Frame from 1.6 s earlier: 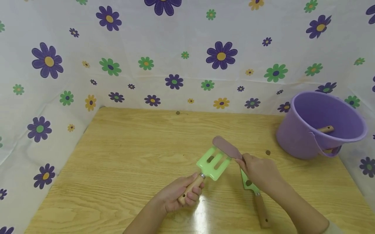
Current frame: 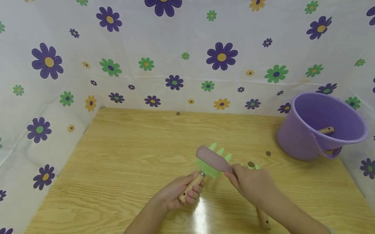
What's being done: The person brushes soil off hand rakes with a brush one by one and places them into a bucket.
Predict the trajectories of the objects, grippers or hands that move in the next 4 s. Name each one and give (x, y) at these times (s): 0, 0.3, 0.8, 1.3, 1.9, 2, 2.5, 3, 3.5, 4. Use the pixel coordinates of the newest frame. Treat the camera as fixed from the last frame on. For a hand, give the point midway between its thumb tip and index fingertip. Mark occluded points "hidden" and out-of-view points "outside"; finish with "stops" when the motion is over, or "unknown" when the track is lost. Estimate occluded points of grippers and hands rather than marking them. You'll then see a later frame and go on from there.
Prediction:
mauve plastic brush: (223, 166) (220, 171) (220, 171) (225, 166) (230, 159) (231, 159) (234, 155) (238, 152) (233, 159) (221, 171)
right hand: (222, 170) (219, 175) (219, 177) (224, 171) (228, 166) (230, 165) (232, 163) (235, 159) (231, 167) (220, 176)

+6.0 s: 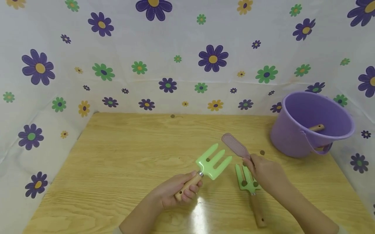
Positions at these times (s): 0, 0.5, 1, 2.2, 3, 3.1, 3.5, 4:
mauve plastic brush: (243, 152) (267, 162) (291, 177) (310, 180) (307, 169) (305, 169) (301, 171) (295, 170)
green hand rake with wooden handle: (201, 174) (203, 148) (233, 134) (299, 118) stops
green hand rake with wooden handle: (253, 193) (253, 193) (253, 193) (253, 193) (251, 187) (251, 187) (250, 190) (235, 184)
left hand: (192, 173) (196, 150) (223, 135) (265, 130) (247, 202) (247, 202) (238, 202) (221, 192)
right hand: (238, 159) (263, 168) (286, 182) (300, 183) (299, 176) (297, 175) (295, 176) (288, 176)

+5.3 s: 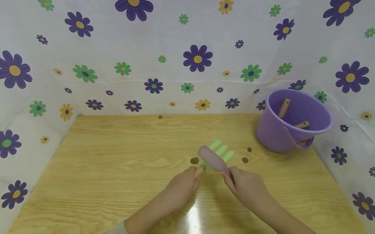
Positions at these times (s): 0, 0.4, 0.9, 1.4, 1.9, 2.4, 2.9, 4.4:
mauve plastic brush: (221, 166) (217, 167) (217, 166) (224, 159) (232, 154) (231, 153) (214, 162) (227, 155)
green hand rake with wooden handle: (203, 168) (202, 167) (199, 169) (196, 171) (193, 173) stops
left hand: (191, 173) (189, 172) (187, 173) (184, 176) (181, 178) (180, 177) (182, 175) (180, 173)
right hand: (218, 171) (214, 172) (214, 171) (221, 166) (226, 159) (225, 160) (210, 168) (223, 163)

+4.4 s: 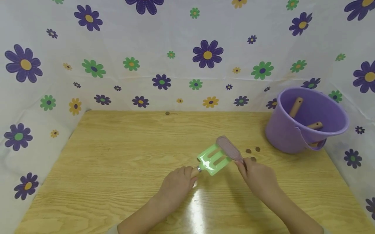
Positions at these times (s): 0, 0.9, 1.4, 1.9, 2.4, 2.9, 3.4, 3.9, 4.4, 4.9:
mauve plastic brush: (236, 154) (222, 160) (217, 165) (224, 161) (236, 155) (241, 146) (221, 159) (219, 164) (230, 155) (239, 150)
right hand: (231, 163) (218, 166) (214, 172) (221, 167) (231, 162) (235, 154) (218, 168) (216, 171) (226, 162) (234, 159)

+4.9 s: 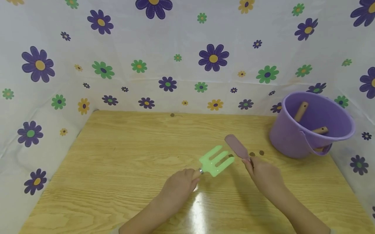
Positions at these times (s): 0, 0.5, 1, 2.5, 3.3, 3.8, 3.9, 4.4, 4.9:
mauve plastic brush: (243, 153) (242, 149) (221, 167) (230, 149) (223, 160) (229, 154) (232, 152) (242, 142) (232, 154)
right hand: (238, 162) (235, 157) (219, 172) (228, 158) (220, 166) (227, 162) (229, 160) (238, 151) (229, 161)

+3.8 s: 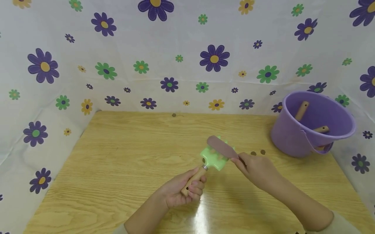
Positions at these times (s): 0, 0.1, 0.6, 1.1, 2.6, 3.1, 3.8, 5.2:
mauve plastic brush: (230, 153) (233, 151) (243, 141) (233, 153) (243, 151) (243, 142) (224, 165) (252, 148)
right hand: (228, 160) (230, 159) (239, 150) (231, 160) (238, 157) (239, 151) (224, 171) (247, 156)

